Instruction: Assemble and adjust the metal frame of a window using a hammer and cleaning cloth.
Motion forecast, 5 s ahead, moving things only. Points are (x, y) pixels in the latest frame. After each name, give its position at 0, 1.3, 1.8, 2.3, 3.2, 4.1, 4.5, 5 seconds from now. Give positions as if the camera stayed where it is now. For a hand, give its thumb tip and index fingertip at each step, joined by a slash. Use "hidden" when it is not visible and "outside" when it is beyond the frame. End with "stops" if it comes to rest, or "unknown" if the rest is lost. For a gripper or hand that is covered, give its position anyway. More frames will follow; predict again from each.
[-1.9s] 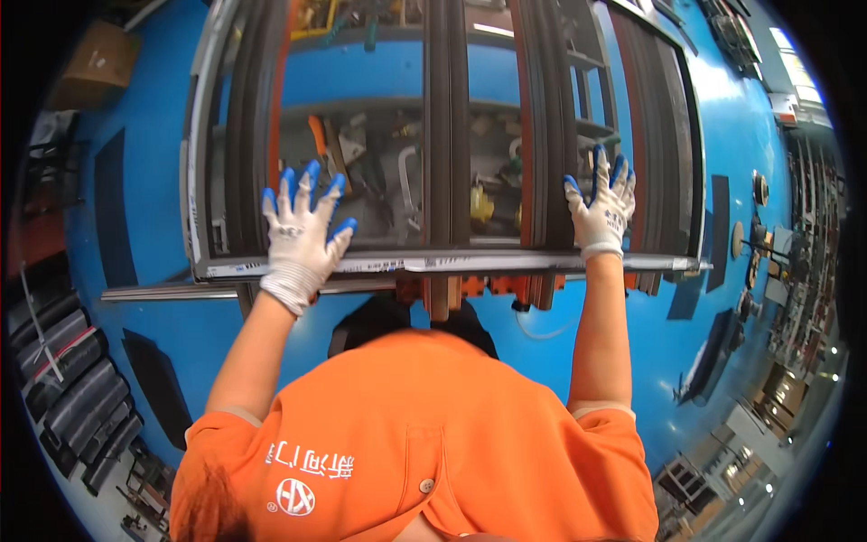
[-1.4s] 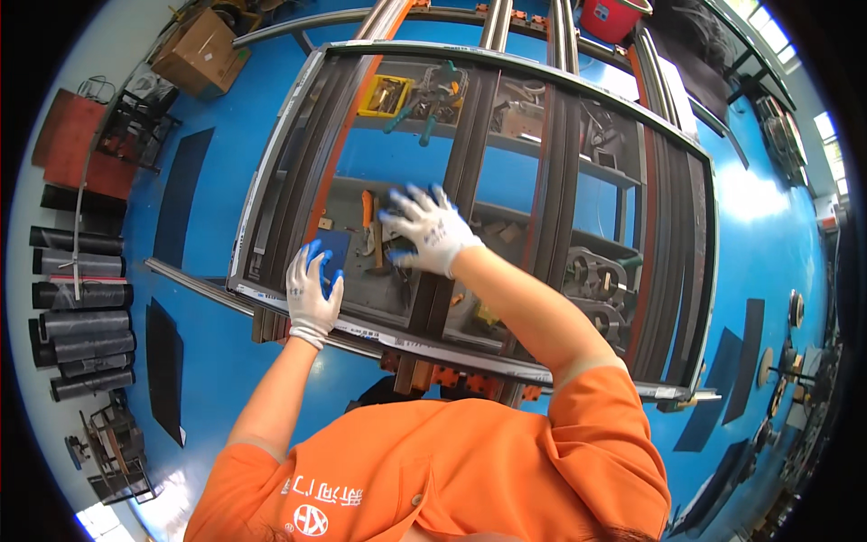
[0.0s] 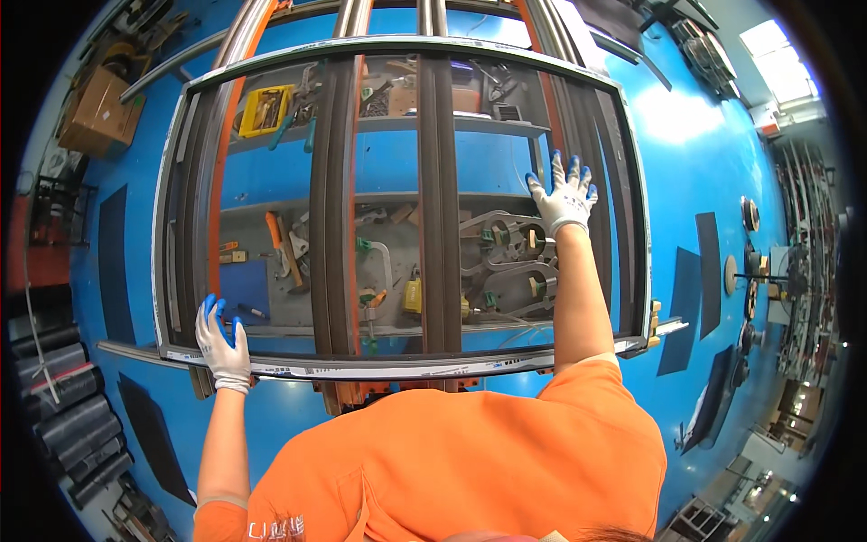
metal window frame with mesh screen: (400, 196) (344, 183) (355, 13) outside outside (429, 80) (381, 91) (358, 173)
left hand: (233, 326)/(221, 304) (162, 408)/(139, 409) unknown
right hand: (527, 182)/(553, 156) (606, 402)/(610, 399) unknown

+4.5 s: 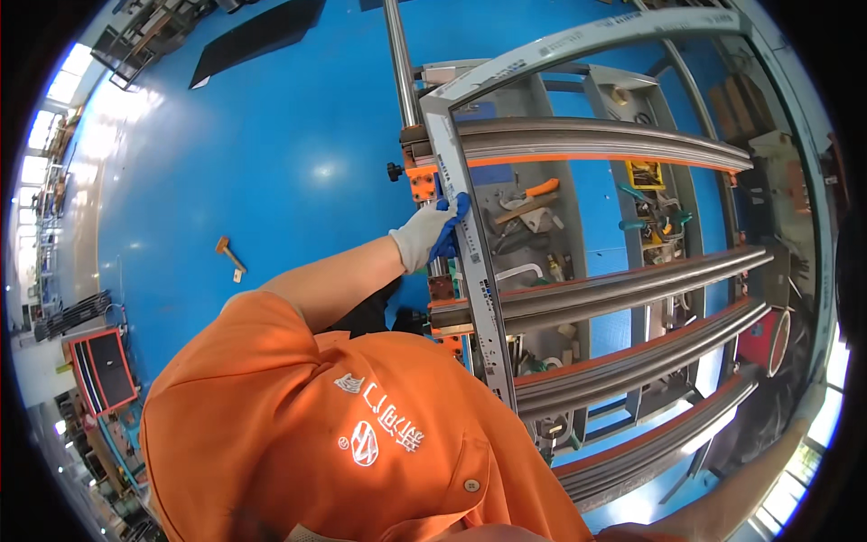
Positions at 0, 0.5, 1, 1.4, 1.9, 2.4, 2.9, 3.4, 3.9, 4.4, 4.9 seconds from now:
metal window frame with mesh screen: (664, 278) (589, 259) (577, 290) stops
left hand: (462, 198)/(464, 213) (443, 194)/(431, 217) (402, 152)/(394, 139) (402, 135)/(424, 115) (388, 125)/(415, 109) (381, 119)/(417, 102) (383, 119)/(419, 91) (385, 105)/(414, 83) (387, 89)/(403, 59) (412, 91)/(427, 64) (388, 87)/(397, 59)
right hand: (825, 365)/(824, 355) (725, 284)/(732, 281) (640, 304)/(662, 286) (519, 345)/(550, 318) (449, 319)/(477, 289) (394, 290)/(407, 267) (386, 297)/(401, 284) (374, 354)/(384, 351) (391, 402)/(391, 397) (403, 441)/(403, 436) (394, 420)/(392, 415)

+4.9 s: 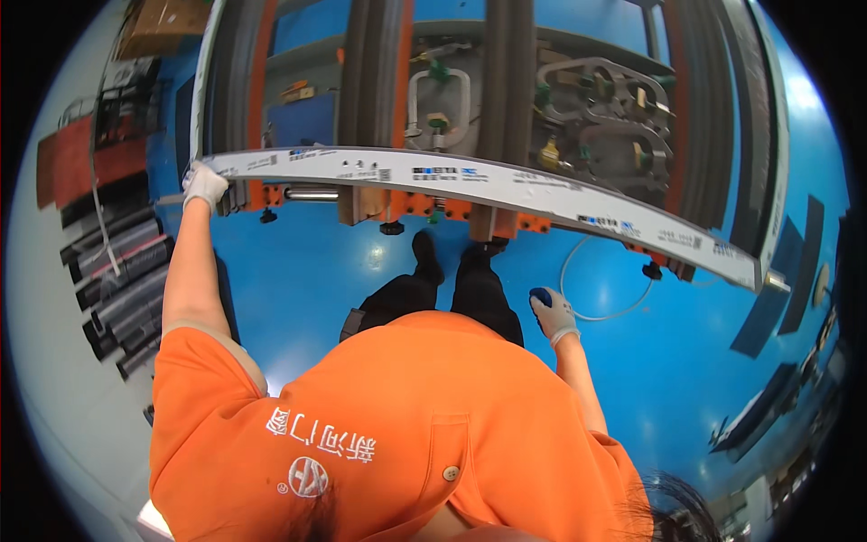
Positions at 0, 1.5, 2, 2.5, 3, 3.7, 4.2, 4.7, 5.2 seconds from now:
left hand: (217, 180)/(199, 172) (241, 189)/(225, 158) (233, 195)/(219, 165) (234, 194)/(214, 164) (220, 180)/(203, 155) (247, 124)/(243, 98) (371, 111)/(372, 73) (355, 119)/(360, 80) (354, 122)/(358, 84)
right hand: (535, 299)/(535, 295) (316, 176)/(298, 127) (361, 148)/(366, 104) (412, 149)/(440, 109) (431, 325)/(447, 311) (491, 324)/(505, 312) (549, 242)/(563, 227) (522, 185)/(540, 166) (542, 170)/(549, 153)

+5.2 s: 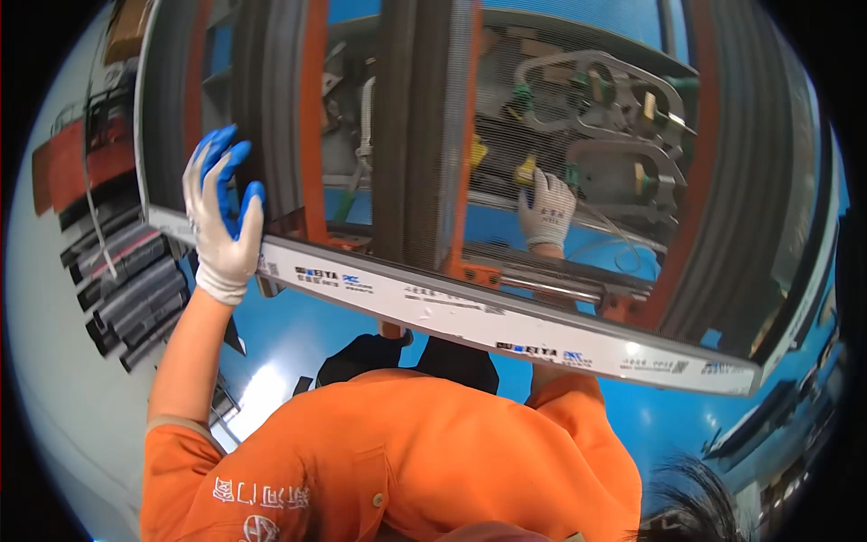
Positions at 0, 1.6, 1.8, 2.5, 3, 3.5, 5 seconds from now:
wooden-handled hammer: hidden (540, 157) (544, 160) (505, 369) (258, 369) (143, 241) (171, 198)
left hand: (253, 193)/(248, 147) (258, 195)/(250, 149) (262, 194)/(252, 149) (282, 167)/(257, 126) (250, 356)/(255, 328) (131, 236)/(138, 211) (186, 203)/(191, 193)
right hand: (524, 192)/(534, 171) (517, 158)/(533, 149) (511, 172)/(532, 160) (498, 385)/(508, 365) (245, 390)/(260, 361) (142, 270)/(183, 253) (179, 229)/(172, 206)

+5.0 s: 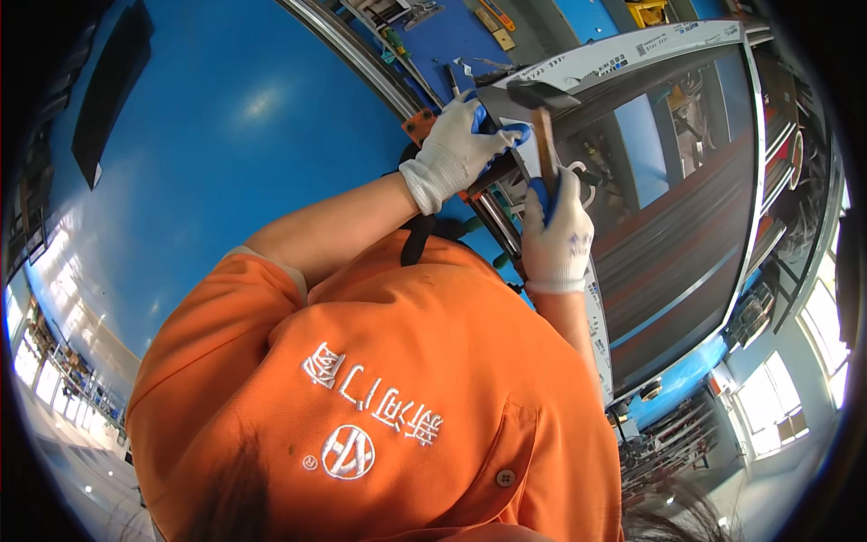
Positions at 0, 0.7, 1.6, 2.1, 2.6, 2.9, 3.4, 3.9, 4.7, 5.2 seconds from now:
wooden-handled hammer: (546, 146) (560, 149) (550, 148) (615, 230) (615, 241) (607, 235) (586, 220) (506, 313) (482, 396) (517, 410)
left hand: (510, 137)/(502, 114) (513, 135)/(507, 126) (495, 135)/(494, 110) (440, 109)/(499, 100) (416, 59)/(421, 15) (572, 107)/(604, 69) (495, 46)/(512, 1) (499, 64)/(512, 12) (575, 335)/(608, 325) (589, 388)/(603, 386)
right hand: (532, 201)/(553, 173) (548, 202)/(564, 181) (545, 205)/(556, 184) (585, 252)/(587, 231) (574, 259)/(581, 241) (564, 255)/(577, 239) (556, 244)/(573, 232) (491, 334)/(506, 330) (463, 404)/(469, 402) (505, 416)/(506, 413)

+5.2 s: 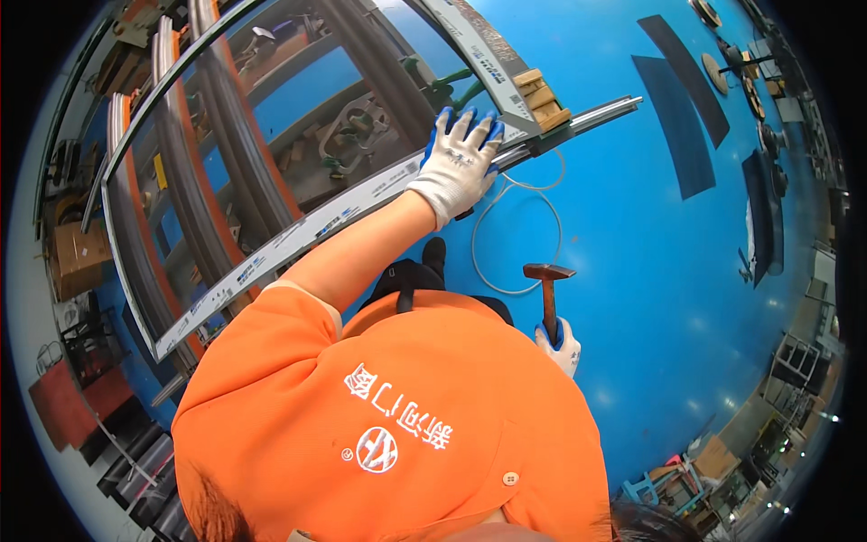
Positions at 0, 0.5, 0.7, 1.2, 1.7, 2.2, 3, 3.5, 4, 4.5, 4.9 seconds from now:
wooden-handled hammer: (549, 301) (592, 185) (570, 140) (553, 134) (551, 138) (581, 142) (571, 135) (556, 144) (561, 138) (598, 158) (584, 162)
left hand: (488, 171)/(493, 135) (492, 158)/(503, 133) (492, 153)/(498, 131) (493, 160)/(495, 134) (493, 159)/(496, 136) (498, 163)/(513, 135) (501, 171)/(514, 129) (490, 163)/(484, 127) (499, 165)/(492, 131) (474, 159)/(468, 119) (489, 162)/(476, 117)
right hand: (538, 332)/(548, 323) (596, 222)/(599, 205) (590, 176)/(587, 153) (580, 173)/(576, 140) (582, 173)/(573, 143) (596, 182)/(593, 158) (588, 171)/(584, 152) (581, 177)/(576, 153) (586, 170)/(580, 147) (611, 194)/(607, 177) (595, 201)/(589, 179)

